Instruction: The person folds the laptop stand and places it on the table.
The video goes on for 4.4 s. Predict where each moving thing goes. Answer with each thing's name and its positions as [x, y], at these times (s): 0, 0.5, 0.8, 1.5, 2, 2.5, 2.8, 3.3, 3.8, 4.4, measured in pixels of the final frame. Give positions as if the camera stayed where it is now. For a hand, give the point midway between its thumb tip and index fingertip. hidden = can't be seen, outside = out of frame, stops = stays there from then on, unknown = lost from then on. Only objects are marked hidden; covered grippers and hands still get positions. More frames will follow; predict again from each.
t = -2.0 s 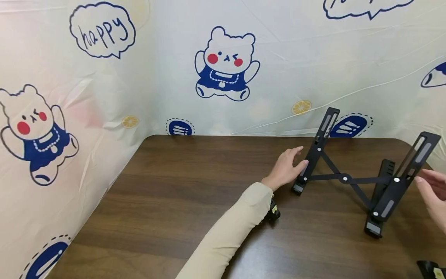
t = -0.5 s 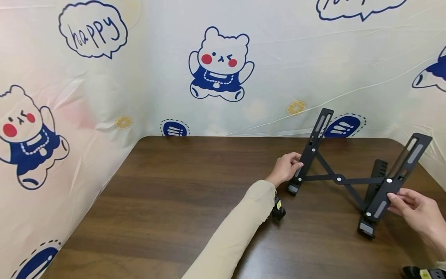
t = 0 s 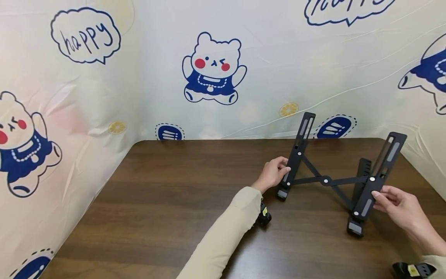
black folding laptop stand: [326, 181] [311, 180] [300, 179] [277, 177] [266, 175] [256, 172] [252, 171] [251, 171] [251, 170] [252, 165]
left hand: [284, 165] [269, 170] [259, 171] [236, 172] [226, 173] [217, 172] [213, 172] [212, 172] [213, 171] [219, 172]
right hand: [366, 193] [350, 189] [337, 183] [309, 176] [297, 172] [286, 170] [282, 169] [280, 168] [279, 169] [275, 170]

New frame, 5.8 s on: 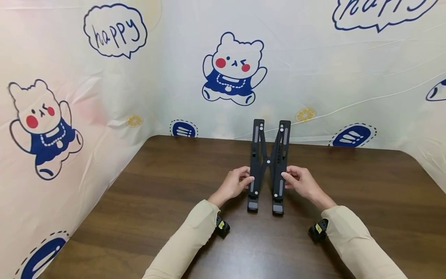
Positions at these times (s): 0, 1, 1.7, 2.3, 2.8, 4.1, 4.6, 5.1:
black folding laptop stand: [268, 162] [268, 164] [268, 163] [269, 164] [268, 164] [270, 165] [274, 167] [276, 169]
left hand: [247, 178] [253, 181] [252, 176] [261, 194] [262, 211] [257, 215] [244, 211] [237, 208]
right hand: [277, 177] [269, 177] [270, 171] [278, 119] [265, 121] [272, 125] [283, 130] [289, 136]

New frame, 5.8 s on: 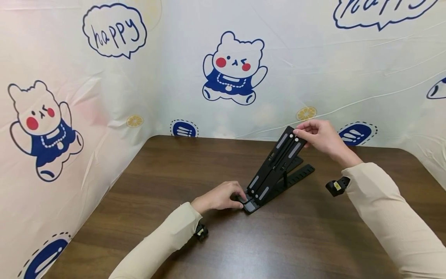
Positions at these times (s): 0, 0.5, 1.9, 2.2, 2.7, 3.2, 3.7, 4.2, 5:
left hand: [238, 204] [240, 206] [235, 191] [235, 188] [235, 188] [235, 188] [234, 188] [235, 187] [231, 179]
right hand: [289, 132] [289, 132] [303, 141] [304, 140] [303, 138] [314, 163] [314, 179] [315, 185] [316, 197]

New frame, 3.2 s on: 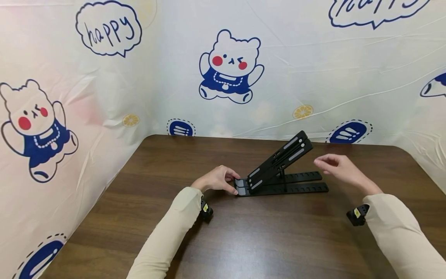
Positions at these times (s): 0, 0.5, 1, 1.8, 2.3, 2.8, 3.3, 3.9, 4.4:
black folding laptop stand: [278, 167] [277, 167] [278, 167] [275, 167] [272, 167] [269, 168] [268, 169] [266, 174] [264, 175]
left hand: [232, 187] [232, 187] [232, 186] [228, 178] [228, 170] [230, 166] [234, 161] [240, 156] [242, 155]
right hand: [310, 161] [311, 177] [311, 183] [313, 195] [313, 206] [309, 216] [302, 222] [297, 228] [286, 233]

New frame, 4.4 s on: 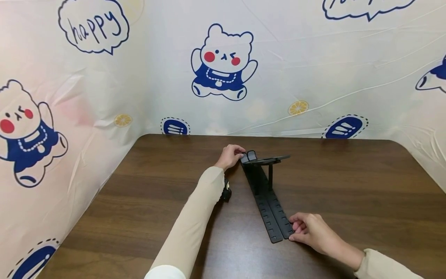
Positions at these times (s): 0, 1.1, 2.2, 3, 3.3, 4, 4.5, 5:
left hand: [238, 153] [248, 151] [237, 155] [245, 170] [246, 170] [248, 165] [248, 161] [248, 157]
right hand: [282, 232] [268, 237] [269, 179] [264, 178] [264, 178] [264, 173] [264, 169] [264, 164]

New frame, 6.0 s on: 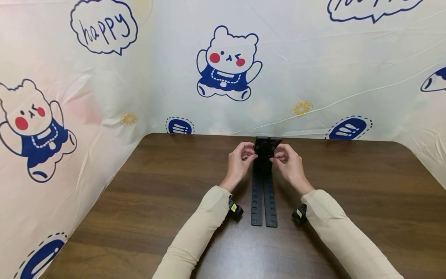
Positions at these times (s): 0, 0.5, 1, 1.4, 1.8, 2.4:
black folding laptop stand: [264, 162] [264, 159] [263, 159] [263, 161] [265, 165] [264, 172]
left hand: [249, 150] [250, 148] [250, 150] [249, 154] [249, 160] [248, 167]
right hand: [267, 154] [266, 152] [268, 152] [269, 157] [269, 161] [269, 166]

